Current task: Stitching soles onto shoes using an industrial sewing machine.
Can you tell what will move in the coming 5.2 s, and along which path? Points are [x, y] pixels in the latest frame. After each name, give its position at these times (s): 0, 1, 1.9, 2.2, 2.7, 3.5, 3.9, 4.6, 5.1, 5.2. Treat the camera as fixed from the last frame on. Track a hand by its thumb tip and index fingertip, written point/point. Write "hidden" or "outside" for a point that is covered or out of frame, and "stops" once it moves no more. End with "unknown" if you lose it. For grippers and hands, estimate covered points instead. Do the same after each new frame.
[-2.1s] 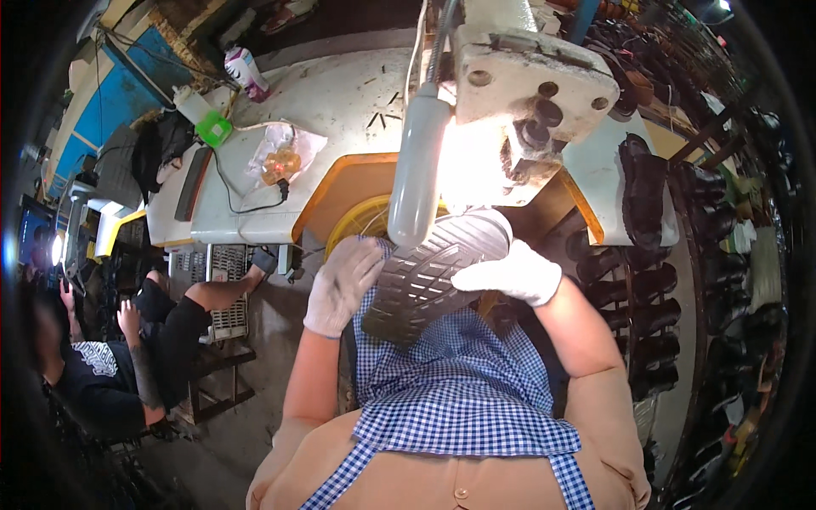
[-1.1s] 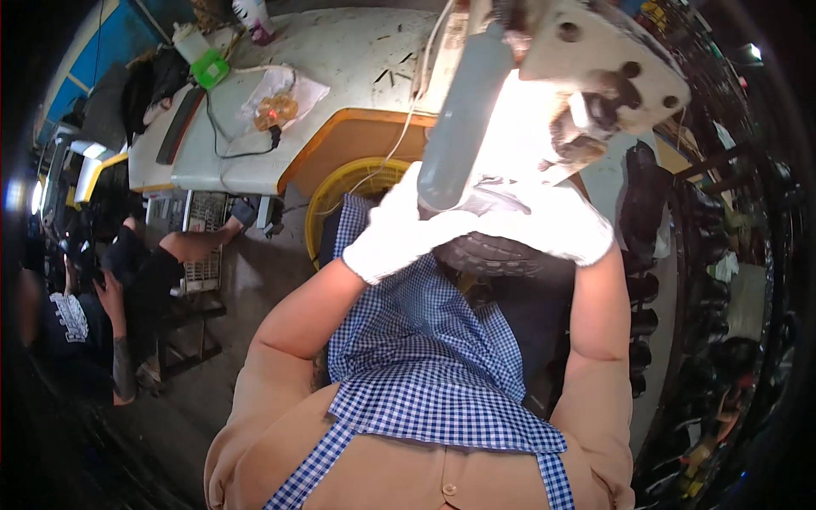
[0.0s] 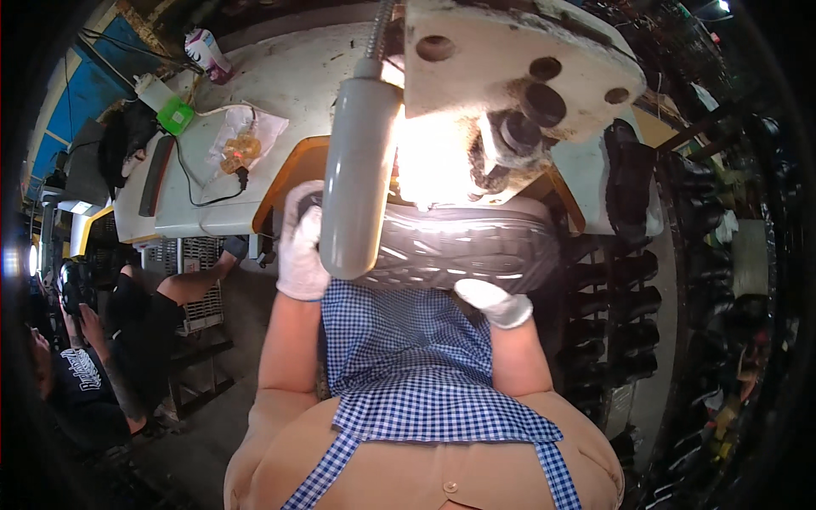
black sandal with treaded sole: [427, 245] [447, 238] [619, 166] [588, 170] stops
black sandal with treaded sole: [629, 178] [629, 178] [629, 178] [629, 178] [625, 291] [520, 259] [526, 258] [490, 255] [390, 248] [382, 248]
left hand: [318, 211]/[320, 189] [442, 251]/[428, 209] [411, 281]/[416, 270] [384, 274]/[386, 259] [440, 290]/[450, 279] [469, 305]/[486, 222] [469, 310]/[497, 225] [403, 283]/[422, 211] [302, 271]/[323, 209] [298, 281]/[319, 218]
right hand: [447, 279]/[457, 218] [492, 241]/[526, 186] [603, 223]/[620, 211] [594, 226]/[615, 206] [684, 338]/[693, 307] [571, 303]/[571, 254] [579, 301]/[583, 242] [542, 301]/[567, 237] [411, 290]/[403, 242] [406, 288]/[399, 238]

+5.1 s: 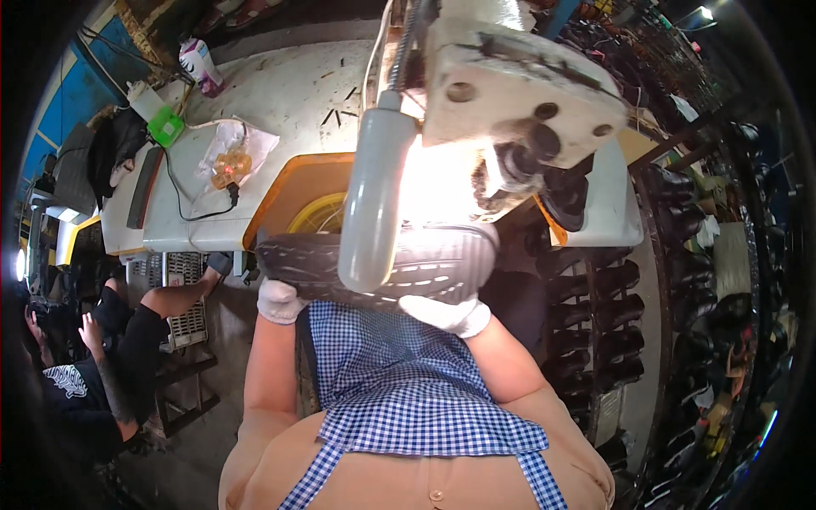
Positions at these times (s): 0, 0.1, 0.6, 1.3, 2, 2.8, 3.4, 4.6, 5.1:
black sandal with treaded sole: [566, 191] [566, 191] [566, 191] [566, 191] [566, 191] [566, 191] [566, 191] [566, 191] [583, 172]
black sandal with treaded sole: [380, 265] [372, 266] [400, 289] [427, 287] [463, 267] [380, 267] [435, 260] [647, 217] [615, 185]
left hand: [294, 288]/[313, 227] [290, 297]/[310, 236] [309, 271]/[328, 236] [414, 262]/[405, 229] [381, 259]/[387, 235] [266, 247]/[283, 233] [436, 270]/[418, 227] [419, 298]/[419, 288] [399, 305]/[395, 296]
right hand: [401, 306]/[393, 259] [397, 304]/[388, 255] [429, 306]/[406, 267] [460, 274]/[481, 233] [526, 229]/[509, 202] [387, 298]/[392, 239] [467, 260]/[499, 201] [612, 255]/[599, 258] [564, 200]/[576, 204]

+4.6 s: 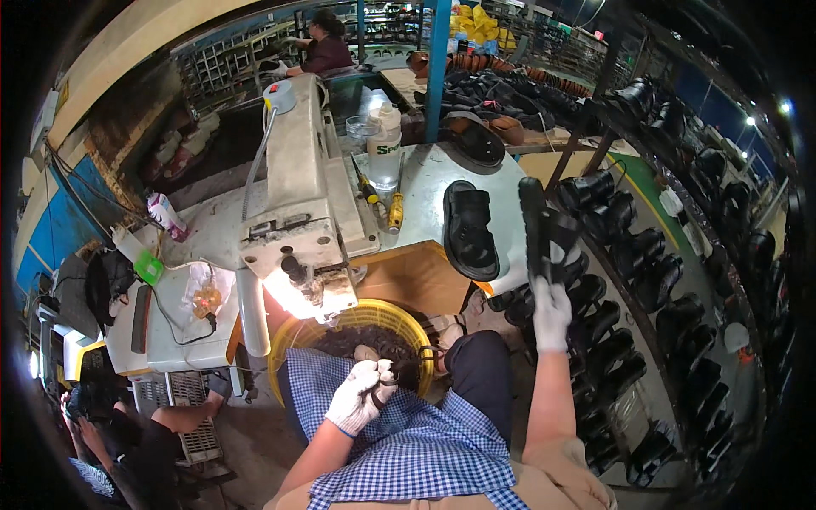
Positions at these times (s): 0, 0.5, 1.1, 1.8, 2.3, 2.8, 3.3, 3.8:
black sandal with treaded sole: [471, 229] [472, 228] [569, 397] [629, 408] [632, 404] hidden hidden hidden
black sandal with treaded sole: [546, 236] [512, 223] [597, 406] [643, 424] [647, 422] hidden hidden hidden
black sandal with treaded sole: [587, 190] [587, 190] [587, 190] [587, 190] [587, 190] [587, 190] [580, 192] [440, 354]
left hand: [371, 376]/[370, 368] [361, 387]/[355, 380] [372, 357]/[370, 348] [387, 319]/[388, 313] [368, 327]/[368, 310] [393, 395]/[394, 384] [402, 403]/[405, 397] [376, 357]/[382, 342]
right hand: [541, 282]/[532, 290] [483, 254]/[496, 253] [548, 432]/[557, 436] [615, 430]/[624, 433] [586, 391]/[594, 384] [574, 208]/[584, 194] [579, 200]/[590, 192] [491, 360]/[473, 346]

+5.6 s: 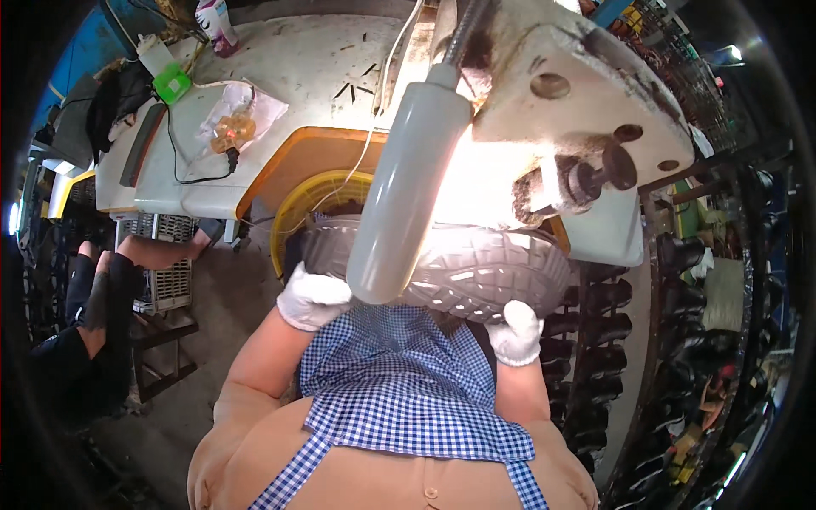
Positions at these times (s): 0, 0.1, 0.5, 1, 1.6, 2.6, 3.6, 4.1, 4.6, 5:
black sandal with treaded sole: [440, 265] [413, 265] [381, 267] [405, 288] [456, 274] [436, 261] [432, 241] [485, 264] [621, 286] [679, 215]
left hand: [339, 283]/[368, 220] [303, 283]/[334, 222] [263, 280]/[293, 239] [389, 248]/[401, 218] [419, 253]/[405, 219] [322, 225]/[320, 202] [429, 272]/[415, 210] [416, 256]/[421, 227] [377, 285]/[381, 273] [393, 288]/[396, 276]
right hand: [507, 312]/[512, 260] [469, 305]/[476, 250] [414, 291]/[413, 224] [416, 270]/[409, 222] [463, 267]/[466, 218] [478, 282]/[487, 231] [438, 282]/[439, 231] [548, 286]/[550, 265] [634, 333]/[649, 315] [654, 218]/[658, 215]

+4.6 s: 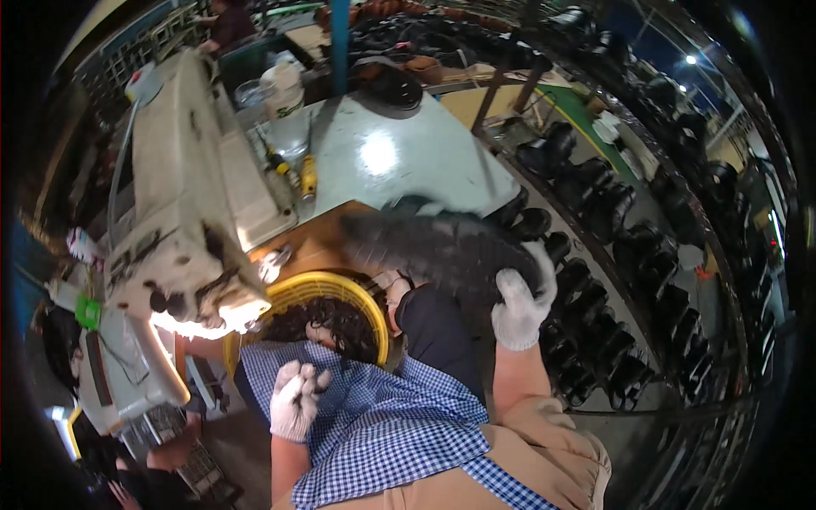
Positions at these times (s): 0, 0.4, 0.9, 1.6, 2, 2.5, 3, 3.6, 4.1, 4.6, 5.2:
black sandal with treaded sole: [444, 252] [518, 121] [510, 127] stops
black sandal with treaded sole: [548, 150] [548, 150] [560, 145] [341, 367] [367, 303] [315, 336] [258, 365] [292, 362] [307, 355] [287, 342] [309, 338]
left hand: [298, 376]/[295, 366] [310, 371]/[307, 361] [329, 363]/[330, 357] [288, 416]/[300, 351] [321, 382]/[321, 297] [233, 355]/[256, 328] [219, 420]/[214, 364] [271, 352]/[266, 328] [267, 353]/[256, 327] [253, 351]/[245, 327] [232, 368]/[230, 345]
right hand: [503, 274]/[509, 245] [500, 143]/[502, 138] [541, 155]/[554, 141] [413, 367]/[376, 314] [451, 296]/[430, 252] [387, 335]/[372, 276] [294, 384]/[264, 337] [301, 361]/[271, 330] [332, 340]/[328, 301] [317, 327]/[290, 292] [339, 324]/[327, 294]

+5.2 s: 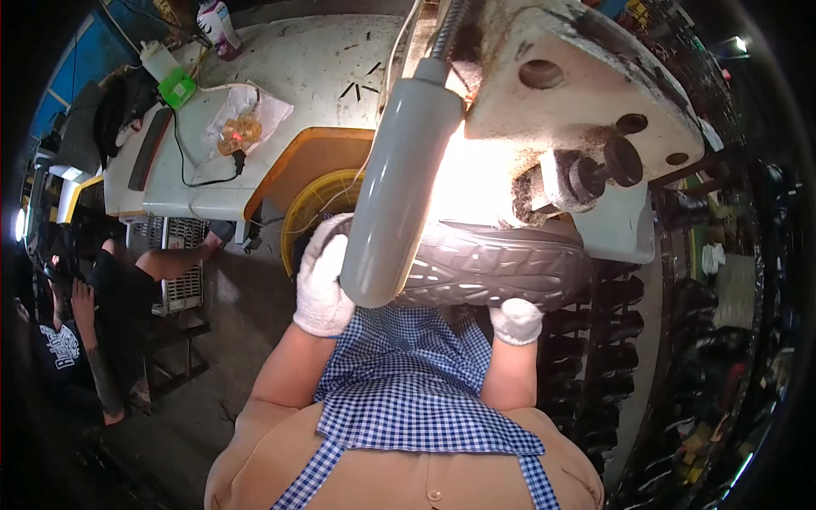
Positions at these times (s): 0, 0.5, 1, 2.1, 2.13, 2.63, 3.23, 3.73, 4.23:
black sandal with treaded sole: [453, 264] [382, 257] [441, 243] [712, 261] [709, 255] [689, 251] stops
black sandal with treaded sole: hidden hidden hidden [708, 308] [708, 308] [698, 299] [476, 318] [519, 267] [459, 267]
left hand: [338, 239]/[350, 213] [269, 222]/[290, 209] [441, 266]/[425, 216] [389, 290]/[387, 280] [389, 289]/[388, 279] [406, 285]/[406, 275] [369, 257]/[394, 247] [474, 309]/[485, 240] [383, 301]/[400, 213]
right hand: [469, 265]/[493, 234] [392, 288]/[396, 233] [455, 274]/[473, 214] [675, 275]/[693, 271] [676, 264]/[692, 258] [671, 303]/[682, 302] [508, 378]/[521, 310] [576, 316]/[567, 269] [535, 306]/[535, 257]

